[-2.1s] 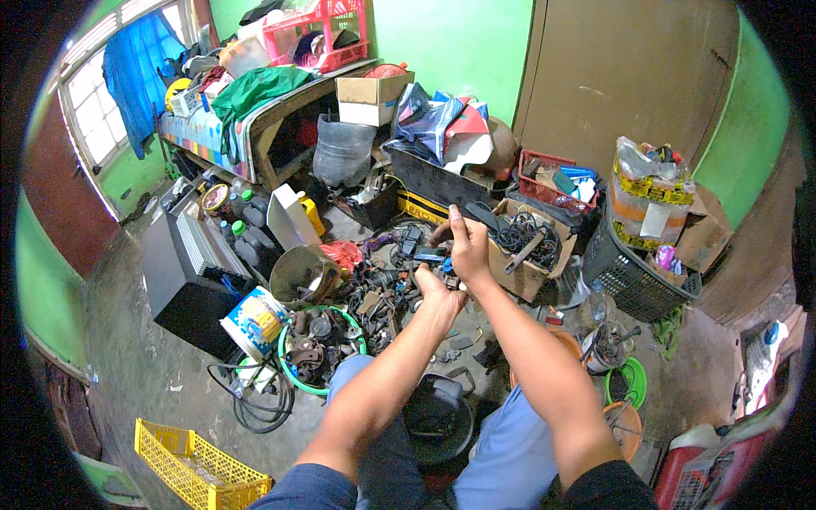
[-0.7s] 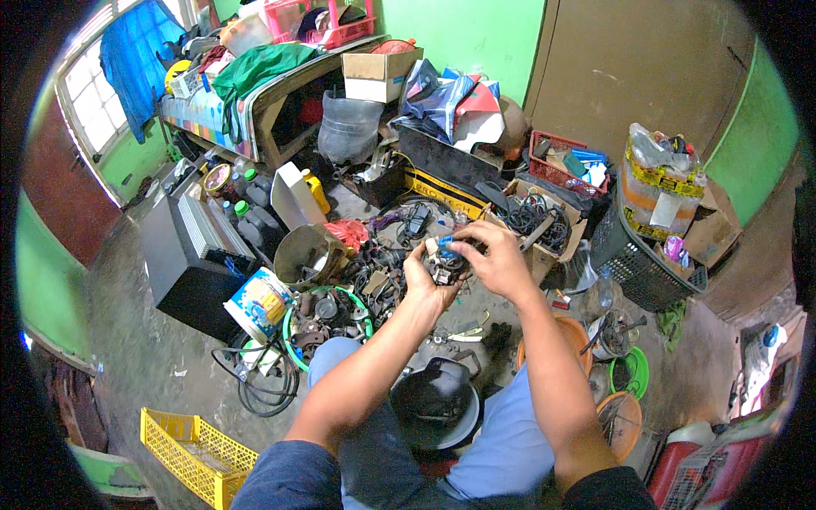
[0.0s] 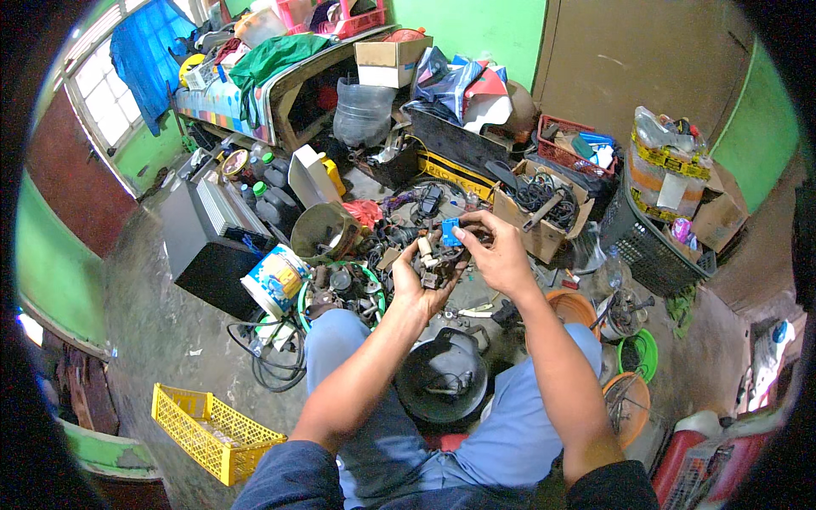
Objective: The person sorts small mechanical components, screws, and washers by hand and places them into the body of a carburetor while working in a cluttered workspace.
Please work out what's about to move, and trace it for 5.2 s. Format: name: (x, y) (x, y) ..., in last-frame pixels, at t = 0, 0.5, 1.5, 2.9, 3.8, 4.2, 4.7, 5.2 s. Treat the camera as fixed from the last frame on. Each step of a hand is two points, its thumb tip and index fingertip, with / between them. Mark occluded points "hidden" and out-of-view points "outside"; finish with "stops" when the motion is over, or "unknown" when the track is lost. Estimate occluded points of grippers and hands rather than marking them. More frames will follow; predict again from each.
handful of small mechanical parts: (435, 264) (443, 261) (440, 262) (442, 269) (447, 267) (438, 266) (419, 273) (441, 337)
blue plastic connector: (450, 232) (466, 224) (453, 235) hidden (459, 249) (451, 248) (432, 255) (455, 324)
white spark plug: hidden hidden hidden hidden (472, 225) (493, 224) (507, 230) hidden
left hand: (417, 242)/(438, 231) (424, 239)/(445, 228) (422, 240)/(442, 231) (429, 241)/(447, 234) (430, 241)/(449, 232) (422, 240)/(440, 227) (406, 246)/(423, 236) (430, 309)/(448, 304)
right hand: (459, 231)/(462, 222) (472, 227)/(478, 207) (463, 240)/(459, 220) (443, 264)/(445, 252) (490, 207)/(486, 206) (502, 205)/(502, 202) (502, 240)/(504, 223) (495, 361)/(498, 354)

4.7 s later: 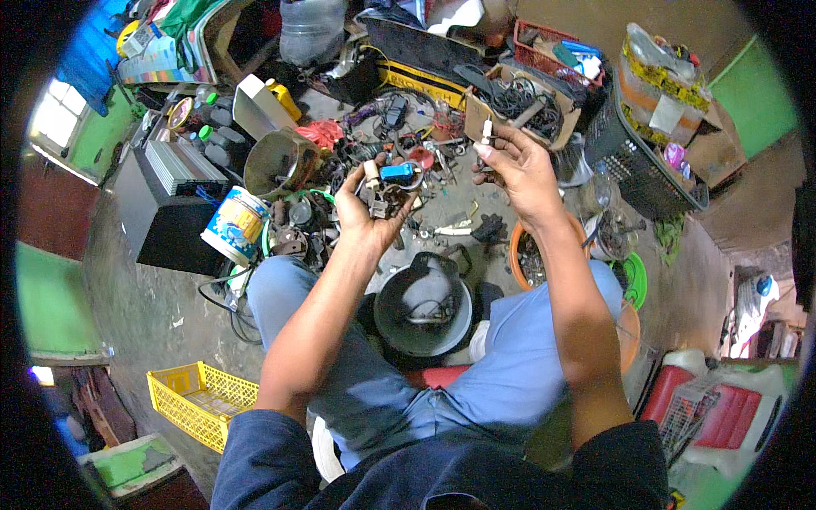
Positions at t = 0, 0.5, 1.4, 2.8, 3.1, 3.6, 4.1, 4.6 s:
handful of small mechanical parts: (384, 195) (417, 265) (412, 266) (420, 247) (425, 244) (416, 235) (408, 231) (401, 226)
blue plastic connector: (396, 172) (431, 249) (425, 248) (438, 219) (445, 213) (432, 205) (422, 200) (414, 195)
grey plastic bowl: (422, 309) (422, 309) (434, 307) (423, 243) stops
left hand: (365, 165)/(384, 151) (402, 234)/(422, 226) (393, 236)/(412, 227) (400, 217)/(421, 202) (406, 212)/(430, 197) (396, 208)/(415, 191) (387, 203)/(405, 187) (377, 201)/(395, 185)
right hand: (481, 150)/(482, 131) (479, 282)/(481, 274) (464, 282)/(464, 270) (470, 228)/(464, 211) (450, 252)/(441, 233) (442, 236)/(437, 223) (431, 241)/(432, 228) (430, 235)/(432, 220)

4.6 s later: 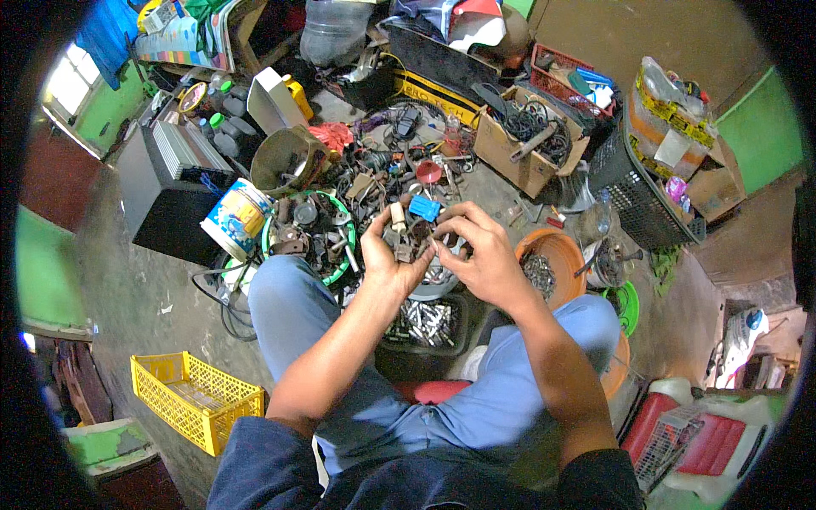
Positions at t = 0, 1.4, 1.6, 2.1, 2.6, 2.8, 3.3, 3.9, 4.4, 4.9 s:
handful of small mechanical parts: (409, 237) (464, 255) (486, 260) (485, 257) (456, 233) (431, 225) (418, 219) (429, 224) (473, 253) (493, 263)
blue plastic connector: (425, 208) (488, 235) (510, 242) (512, 238) (478, 205) (454, 195) (436, 187) (450, 198) (497, 232) (519, 249)
small metal screw: (433, 240) (566, 257) hidden hidden hidden hidden hidden hidden hidden hidden
small metal screw: hidden hidden hidden hidden hidden (448, 242) (437, 230) (512, 218) (579, 261) hidden
left hand: (388, 209)/(407, 196) (458, 223)/(476, 217) (484, 229)/(498, 224) (480, 223)/(502, 221) (441, 200)/(463, 188) (418, 192)/(439, 179) (404, 188)/(422, 174) (416, 195)/(433, 181) (470, 219)/(486, 212) (494, 232)/(513, 230)
right hand: (441, 248)/(443, 234) (569, 260)/(577, 253) (575, 266)/(584, 258) (549, 274)/(549, 264) (484, 258)/(485, 244) (461, 250)/(463, 235) (447, 242)/(447, 222) (518, 230)/(534, 218) (582, 265)/(588, 257) (569, 265)/(571, 258)

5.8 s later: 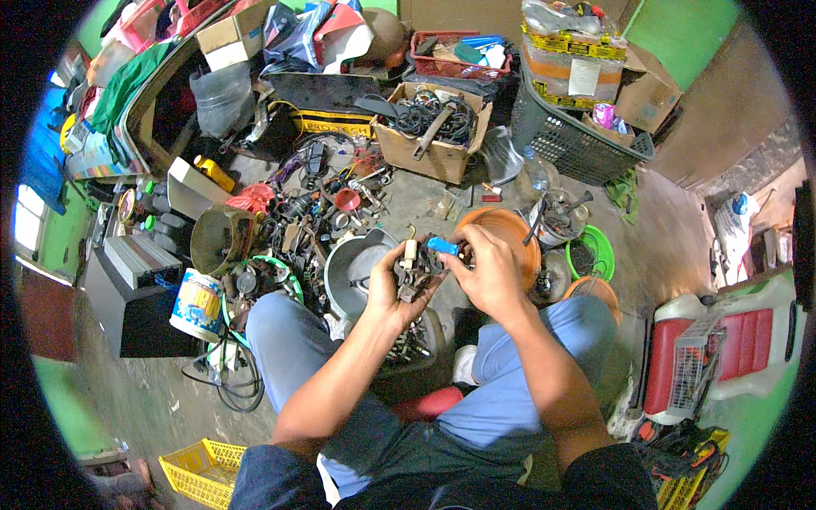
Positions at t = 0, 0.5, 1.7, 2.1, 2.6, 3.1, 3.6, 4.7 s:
handful of small mechanical parts: (417, 272) (374, 276) (306, 286) (313, 280) (316, 279) (317, 278) (336, 267) (499, 274)
blue plastic connector: (442, 246) (427, 228) (367, 281) stops
thin dark ring: hidden hidden (322, 259) (328, 253) (334, 238) (340, 232) (394, 219) hidden
left hand: (400, 242)/(421, 237) (356, 250)/(374, 237) (282, 266)/(294, 249) (288, 259)/(301, 239) (293, 258)/(304, 239) (296, 257)/(306, 239) (319, 241)/(332, 225) (494, 246)/(511, 241)
right hand: (445, 255)/(458, 242) (410, 246)/(426, 230) (336, 277)/(322, 261) (344, 255)/(340, 246) (352, 237)/(353, 223) (357, 232)/(355, 217) (416, 223)/(419, 209) (606, 245)/(608, 242)

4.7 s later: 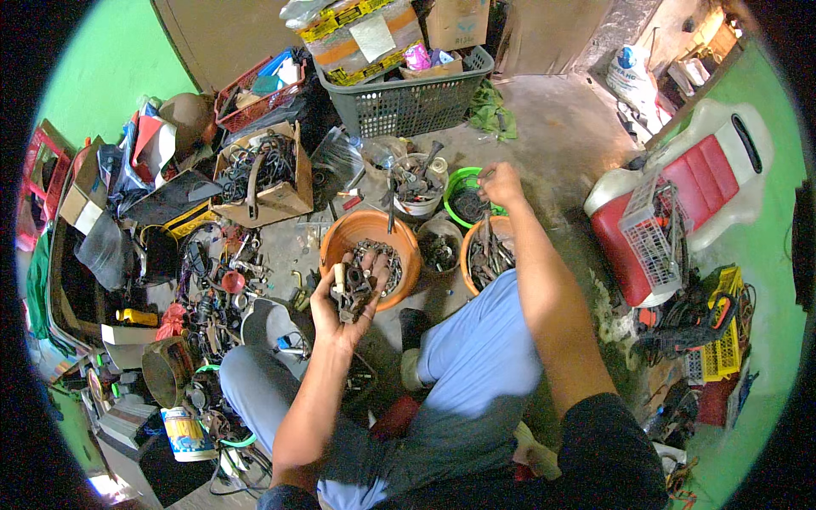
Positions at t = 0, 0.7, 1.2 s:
handful of small mechanical parts: (352, 291) (312, 302) (289, 312)
left hand: (331, 269)/(346, 253) (289, 284)/(302, 267) (263, 294)/(271, 275)
right hand: (478, 181)/(479, 176) (329, 271)/(322, 261) (298, 293)/(289, 284)

